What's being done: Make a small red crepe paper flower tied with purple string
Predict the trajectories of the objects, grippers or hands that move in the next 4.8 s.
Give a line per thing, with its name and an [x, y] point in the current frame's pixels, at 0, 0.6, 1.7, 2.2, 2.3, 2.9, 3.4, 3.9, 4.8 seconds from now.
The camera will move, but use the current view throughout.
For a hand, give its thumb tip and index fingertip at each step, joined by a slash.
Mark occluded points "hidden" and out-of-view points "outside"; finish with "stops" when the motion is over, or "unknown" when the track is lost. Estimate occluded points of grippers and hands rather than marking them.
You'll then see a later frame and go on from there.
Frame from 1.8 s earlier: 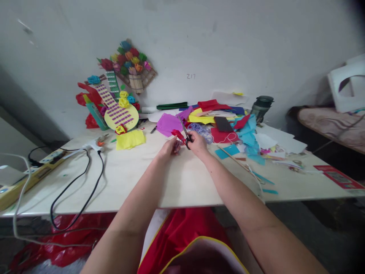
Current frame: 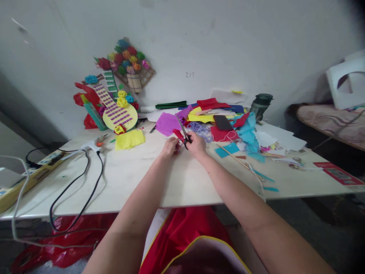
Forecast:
black-handled scissors: [185, 133] [188, 134] hidden [188, 143] [189, 144] [186, 146] [185, 145] [183, 145] [181, 145]
left hand: [179, 139]/[179, 143] [182, 138]/[178, 142] [174, 135]/[173, 137] [171, 137]/[173, 137] [172, 137]/[173, 137] [173, 138]/[176, 137] [176, 141]/[176, 139] stops

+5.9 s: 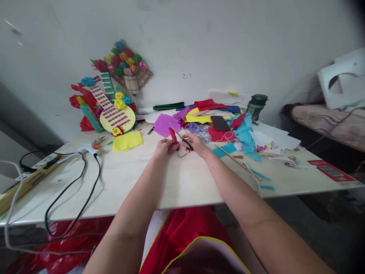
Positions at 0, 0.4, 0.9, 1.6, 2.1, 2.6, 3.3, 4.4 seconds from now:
folded red crepe paper: [174, 138] [172, 136] [171, 135] [168, 134] [171, 135] [174, 135] [184, 129] [176, 142]
black-handled scissors: [184, 141] [209, 134] [210, 140] [213, 141] stops
left hand: [174, 141]/[172, 141] [171, 139]/[170, 139] [169, 138]/[169, 137] [166, 138]/[167, 136] [169, 138]/[171, 136] [173, 138]/[175, 137] [197, 161]/[194, 165] [177, 140]/[178, 141]
right hand: [180, 142]/[182, 140] [206, 134]/[209, 134] [208, 137]/[208, 135] [191, 131]/[191, 135] [197, 127]/[200, 128] [178, 142]/[178, 144] [187, 135]/[187, 138] [178, 144]/[177, 144]

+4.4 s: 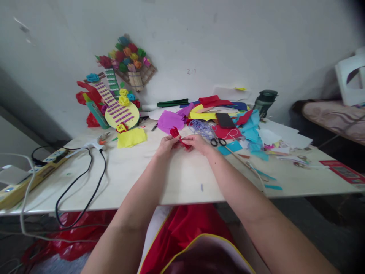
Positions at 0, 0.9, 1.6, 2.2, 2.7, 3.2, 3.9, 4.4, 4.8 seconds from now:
folded red crepe paper: [179, 139] [179, 138] [185, 136] [187, 136] [187, 139] [185, 140] [185, 139] [185, 140] [183, 139]
left hand: [181, 136]/[181, 138] [182, 139]/[181, 139] [187, 143]/[182, 132] [188, 141]/[184, 134] [188, 144]/[188, 145] [187, 142]/[187, 142] [185, 141]/[187, 143] stops
right hand: [181, 141]/[181, 141] [183, 144]/[180, 139] [184, 135]/[187, 140] [187, 133]/[191, 138] [185, 135]/[188, 138] [187, 133]/[188, 136] [187, 135]/[188, 136] [184, 137]/[188, 139] [182, 141]/[185, 141]

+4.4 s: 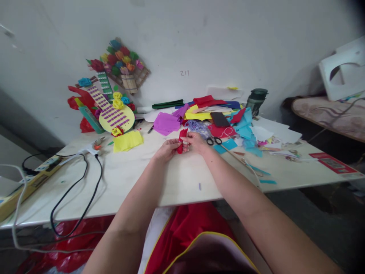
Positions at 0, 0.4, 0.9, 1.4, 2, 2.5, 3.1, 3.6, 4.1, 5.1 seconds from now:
folded red crepe paper: [182, 141] [179, 139] [180, 139] [180, 138] [183, 140] [181, 140] [184, 142] [178, 137] [178, 136] [169, 133]
black-handled scissors: [212, 137] [212, 137] [212, 137] [212, 137] [212, 137] [212, 137] [212, 137] [212, 137] [211, 139] [204, 139]
left hand: [182, 144]/[186, 142] [181, 143]/[183, 141] [180, 140]/[183, 139] [182, 144]/[184, 139] [183, 143]/[183, 140] [178, 140]/[183, 142] [184, 144]/[182, 143] [182, 140]/[180, 140] [180, 140]/[178, 138] [173, 135]/[172, 135]
right hand: [181, 138]/[184, 139] [179, 142]/[181, 142] [181, 138]/[182, 139] [182, 137]/[184, 138] [183, 136]/[184, 136] [184, 136]/[184, 137] [185, 137]/[184, 133] [198, 129]/[198, 128] [210, 138]/[214, 135] [205, 139]/[209, 141]

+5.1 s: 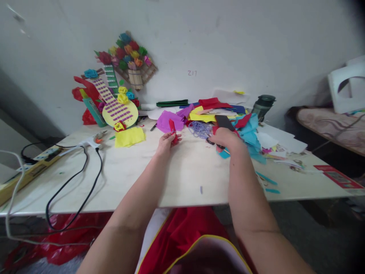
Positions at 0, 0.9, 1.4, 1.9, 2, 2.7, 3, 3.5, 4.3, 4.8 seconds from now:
black-handled scissors: [213, 142] [190, 141] stops
right hand: [209, 141]/[213, 144] [190, 135]/[190, 144] [191, 134]/[190, 143] [193, 134]/[191, 141] [192, 134]/[190, 142] [191, 134]/[190, 142] stops

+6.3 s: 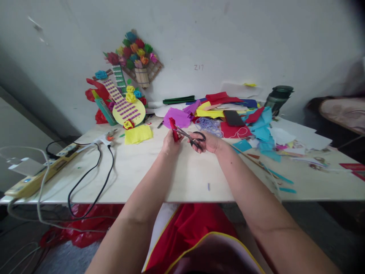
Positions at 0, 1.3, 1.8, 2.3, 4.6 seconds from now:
black-handled scissors: [190, 138] [182, 142] [181, 140] [177, 142] [187, 137]
right hand: [189, 133]/[189, 142] [175, 142]/[183, 147] [180, 135]/[179, 144] [173, 151]/[178, 149] [187, 133]/[186, 141]

